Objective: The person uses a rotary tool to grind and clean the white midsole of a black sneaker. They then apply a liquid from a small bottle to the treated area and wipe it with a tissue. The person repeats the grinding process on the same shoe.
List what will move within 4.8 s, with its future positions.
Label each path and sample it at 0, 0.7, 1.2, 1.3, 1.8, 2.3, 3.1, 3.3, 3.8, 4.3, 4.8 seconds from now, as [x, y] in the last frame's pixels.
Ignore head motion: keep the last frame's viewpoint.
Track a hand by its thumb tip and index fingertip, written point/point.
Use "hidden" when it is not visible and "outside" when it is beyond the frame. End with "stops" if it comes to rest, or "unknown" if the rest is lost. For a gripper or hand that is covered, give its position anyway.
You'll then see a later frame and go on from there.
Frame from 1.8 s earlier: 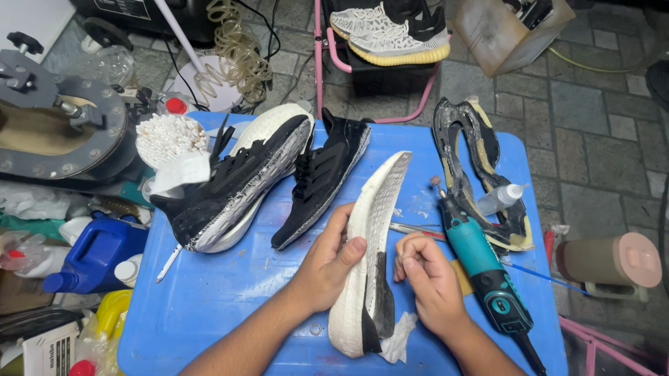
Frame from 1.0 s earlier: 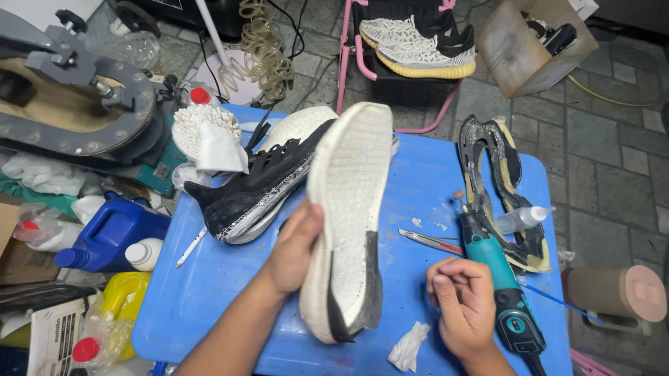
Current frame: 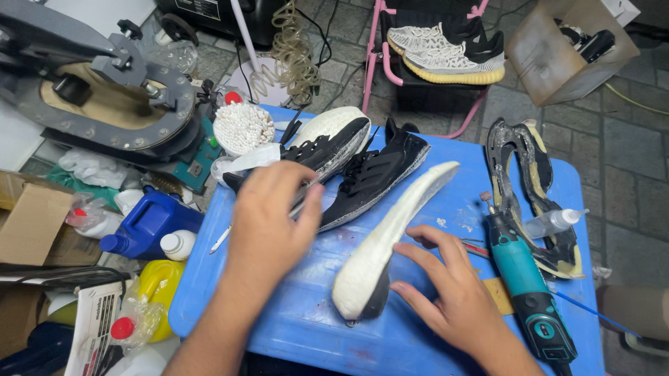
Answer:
black sneaker upper: [319, 155] [302, 192] [306, 188] [309, 187] [304, 191] [300, 190] [298, 181] stops
white tissue: [254, 158] [288, 161] [291, 162] [294, 160] [290, 165] [273, 161] [398, 197] [439, 224] [455, 233] [433, 248] [425, 245]
small torn tissue scrap: hidden hidden hidden hidden hidden hidden hidden hidden [408, 215] [407, 240] [385, 237]
left hand: [318, 191]/[309, 181] [285, 188]/[297, 180] [281, 190]/[294, 178] [284, 189]/[295, 179] [275, 197]/[290, 190] [269, 186]/[276, 177] [384, 189]/[380, 176] [427, 220]/[425, 191] [398, 210]/[397, 200] [422, 253]/[420, 232] [400, 245]/[422, 224]
right hand: [396, 291]/[401, 250] [327, 208]/[320, 166] [321, 205]/[320, 168] [322, 206]/[321, 167] [321, 203]/[320, 170] [317, 206]/[316, 176] [440, 192]/[411, 169] [452, 209]/[449, 197] [467, 214]/[461, 227] [435, 232]/[437, 236] [452, 234]/[441, 239]

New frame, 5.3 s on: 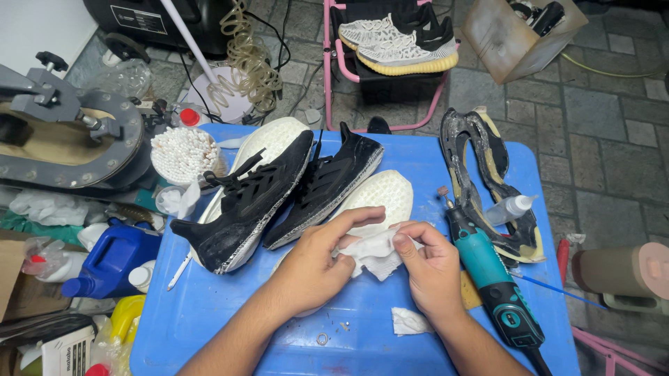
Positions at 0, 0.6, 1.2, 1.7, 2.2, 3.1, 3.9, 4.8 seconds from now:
white tissue: [378, 253] [384, 249] [390, 258] [372, 243] [389, 246] [386, 249] [381, 253] [408, 248]
small torn tissue scrap: hidden hidden [349, 261] [342, 246] [345, 250] [339, 244] [372, 171] [434, 163]
left hand: [346, 263]/[382, 213] [372, 252]/[378, 229] [388, 269]/[380, 255] [375, 248]/[367, 228] [378, 264]/[366, 223] [369, 244]/[371, 218] [368, 185]/[381, 166] [485, 150]/[486, 132]
right hand: [398, 238]/[395, 240] [407, 236]/[404, 236] [399, 239]/[402, 237] [390, 255]/[395, 220] [404, 242]/[412, 226] [402, 240]/[404, 230] [388, 257]/[391, 255] [401, 244]/[407, 222]

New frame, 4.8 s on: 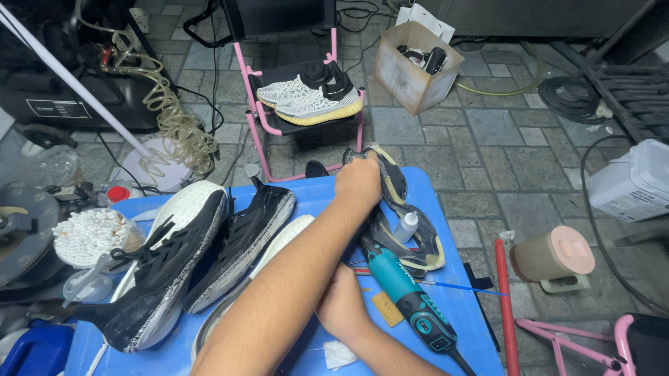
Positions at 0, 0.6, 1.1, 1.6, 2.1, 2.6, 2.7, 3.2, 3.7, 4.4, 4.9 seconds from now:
white tissue: [288, 292] [303, 284] [305, 304] [253, 293] [249, 295] [242, 298] [243, 297] [240, 300] stops
small torn tissue scrap: [320, 202] [360, 190] stops
small clear squeeze bottle: [406, 227] [406, 227] [406, 227] [406, 227] [395, 215] [298, 268] [284, 276] [282, 283] [286, 282] [288, 280] [313, 234]
left hand: [370, 176]/[368, 160] [290, 273]/[286, 250] [296, 314]/[293, 293] [241, 299]/[241, 293] [240, 302]/[246, 289] [238, 304]/[240, 285] [239, 304]/[241, 284] [235, 308]/[239, 288] [236, 308]/[240, 290] [237, 311]/[241, 292] [230, 299]/[240, 289]
right hand: [299, 284]/[302, 261] [303, 289]/[309, 261] [324, 299]/[322, 282] [383, 234]/[405, 198] [387, 226]/[395, 203] [301, 282]/[298, 250] [300, 283]/[287, 257] [303, 289]/[280, 271] [307, 289]/[282, 272] [306, 288]/[286, 271] [307, 250]/[319, 220]

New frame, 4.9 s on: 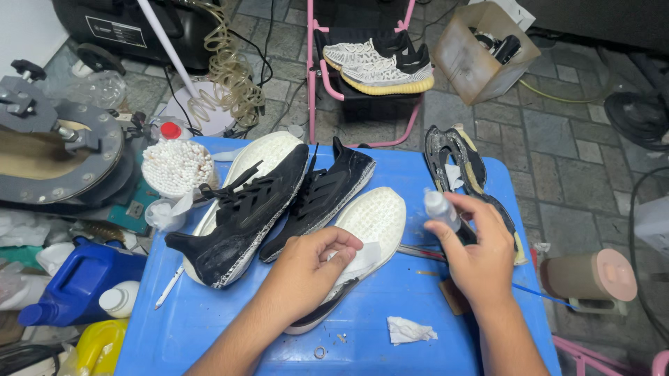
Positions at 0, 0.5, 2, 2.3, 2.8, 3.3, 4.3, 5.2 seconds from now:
white midsole with black heel trim: [364, 232] [364, 232] [339, 269] [343, 277] [364, 294] [353, 264] [353, 263] [353, 259]
white tissue: [359, 260] [358, 259] [399, 250] [392, 256] [385, 272] [377, 290] [370, 283] hidden
small clear squeeze bottle: [440, 210] [422, 180] [414, 188] stops
left hand: [352, 255]/[357, 248] [356, 258]/[355, 248] [313, 333]/[258, 287] [331, 357]/[274, 286] [370, 326]/[353, 262] [346, 270]/[358, 244] [354, 274]/[361, 245] [362, 280]/[360, 228]
right hand: [428, 224]/[449, 198] [413, 189]/[437, 167] [400, 257]/[402, 253] [392, 262]/[390, 255] [388, 266]/[386, 252] [371, 297]/[366, 286] [378, 300]/[358, 291] [365, 305]/[356, 287]

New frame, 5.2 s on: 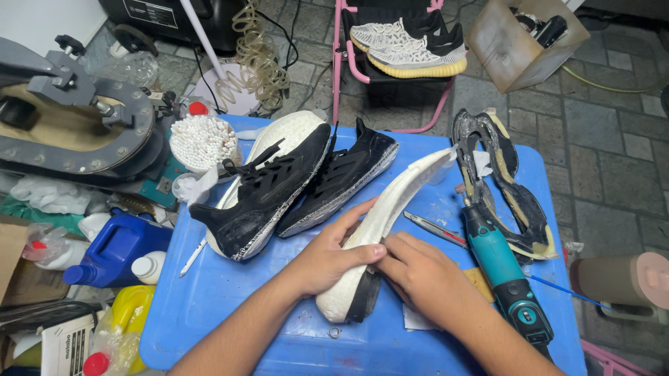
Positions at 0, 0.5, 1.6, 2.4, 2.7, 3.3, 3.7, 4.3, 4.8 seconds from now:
white midsole with black heel trim: [374, 232] [373, 230] [367, 209] [368, 205] [367, 203] [370, 199] [368, 200] [350, 246] [344, 255]
white tissue: hidden hidden [386, 269] [379, 238] [389, 263] [390, 254] [376, 219] [375, 245] [378, 243]
left hand: [383, 251]/[382, 202] [383, 251]/[380, 196] [380, 245]/[369, 187] [381, 254]/[352, 176] [380, 253]/[355, 178] [386, 244]/[360, 168] [377, 248]/[357, 172] [372, 279]/[350, 181] [371, 277]/[347, 185]
right hand: [384, 278]/[376, 259] [378, 284]/[375, 268] [382, 268]/[387, 258] [388, 251]/[386, 236] [381, 266]/[382, 258] [382, 253]/[384, 242] [382, 231]/[383, 218] [389, 256]/[384, 243] [393, 244]/[386, 227]

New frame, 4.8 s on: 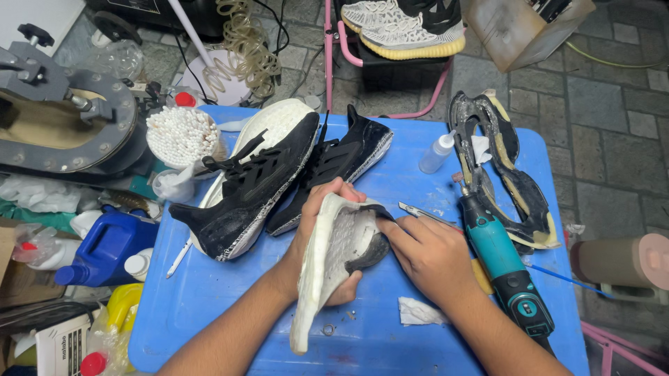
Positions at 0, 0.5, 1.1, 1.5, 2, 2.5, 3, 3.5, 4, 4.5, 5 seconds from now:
white midsole with black heel trim: [334, 256] [338, 276] [347, 286] [351, 284] [346, 279] [348, 278] [346, 275] [345, 273] [348, 273] [345, 274] [351, 275]
white tissue: [374, 239] [377, 238] [397, 248] [404, 232] [402, 232] [400, 233] [387, 255] [383, 266] [390, 250] [383, 272] [389, 257]
left hand: [365, 277]/[336, 181] [368, 291]/[348, 214] [374, 283]/[359, 239] [375, 282]/[359, 245] [375, 273]/[354, 238] [378, 275]/[357, 237] [375, 264]/[348, 232] [369, 251]/[347, 230] [375, 270]/[345, 231] [370, 256]/[345, 228] [378, 266]/[351, 230]
right hand: [388, 240]/[381, 222] [389, 244]/[385, 233] [383, 254]/[380, 246] [393, 229]/[401, 224] [384, 245]/[383, 233] [391, 235]/[392, 224] [377, 257]/[377, 248] [369, 268]/[370, 258] [374, 256]/[375, 246] [368, 272]/[371, 263] [375, 260]/[376, 251]

